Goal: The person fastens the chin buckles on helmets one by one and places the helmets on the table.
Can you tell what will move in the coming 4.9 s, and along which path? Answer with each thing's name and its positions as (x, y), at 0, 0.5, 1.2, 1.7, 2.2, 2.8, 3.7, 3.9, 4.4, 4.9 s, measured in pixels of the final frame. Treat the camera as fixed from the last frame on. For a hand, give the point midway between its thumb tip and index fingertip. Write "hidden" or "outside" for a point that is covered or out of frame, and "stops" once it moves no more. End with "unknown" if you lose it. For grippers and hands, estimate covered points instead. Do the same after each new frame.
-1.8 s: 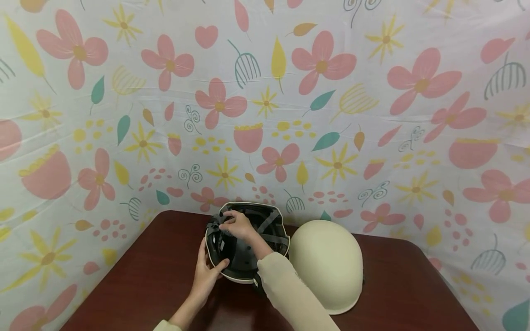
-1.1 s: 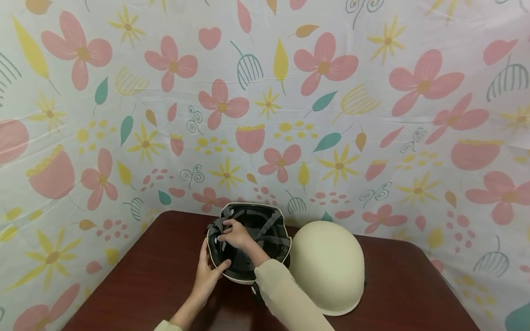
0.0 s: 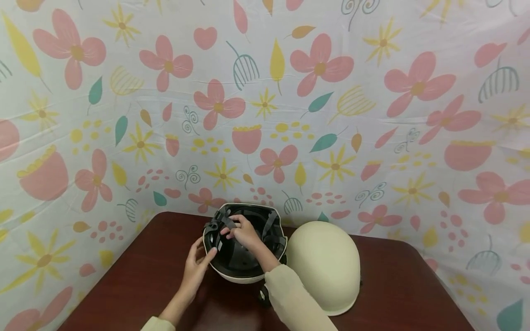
left hand: (217, 241) (202, 221) (212, 227) (213, 225) (215, 221) (223, 218) (230, 224) (230, 227) (234, 230) (237, 238)
right hand: (238, 226) (242, 227) (243, 229) (238, 231) (234, 224) (240, 220) (241, 223) (242, 224) (248, 233) (249, 238)

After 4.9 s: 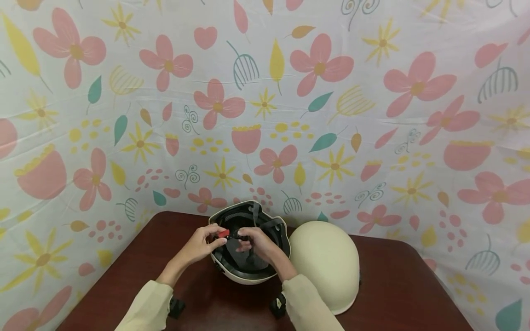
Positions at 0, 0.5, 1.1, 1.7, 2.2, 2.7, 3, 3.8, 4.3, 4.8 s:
cream helmet with black lining and chin strap: (248, 243) (248, 243) (248, 241) (248, 242) (248, 243) (247, 243) (246, 243) (237, 244) (230, 244) (229, 245)
left hand: (237, 238) (238, 241) (243, 238) (237, 236) (228, 244) (228, 248) (228, 249) (214, 247) stops
right hand: (249, 237) (249, 239) (246, 240) (247, 238) (248, 237) (266, 230) (284, 223) (279, 231) (273, 233) (273, 242)

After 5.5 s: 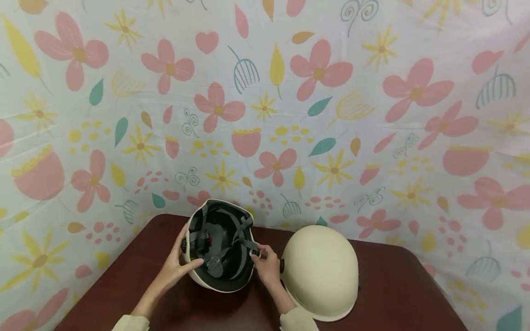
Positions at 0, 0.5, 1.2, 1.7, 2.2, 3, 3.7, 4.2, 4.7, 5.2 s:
left hand: (202, 241) (200, 239) (206, 236) (212, 232) (217, 229) (220, 230) (228, 229) stops
right hand: (263, 250) (259, 253) (250, 251) (236, 268) (232, 268) (231, 263) (228, 261) (228, 259) (226, 259) (235, 251)

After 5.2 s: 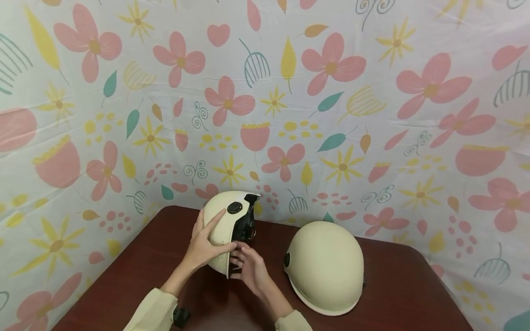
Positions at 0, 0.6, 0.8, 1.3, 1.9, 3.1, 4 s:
left hand: (237, 227) (240, 228) (240, 228) (244, 230) (221, 222) (225, 226) (225, 230)
right hand: (242, 244) (244, 226) (243, 226) (245, 226) (250, 225) (272, 221) (269, 219)

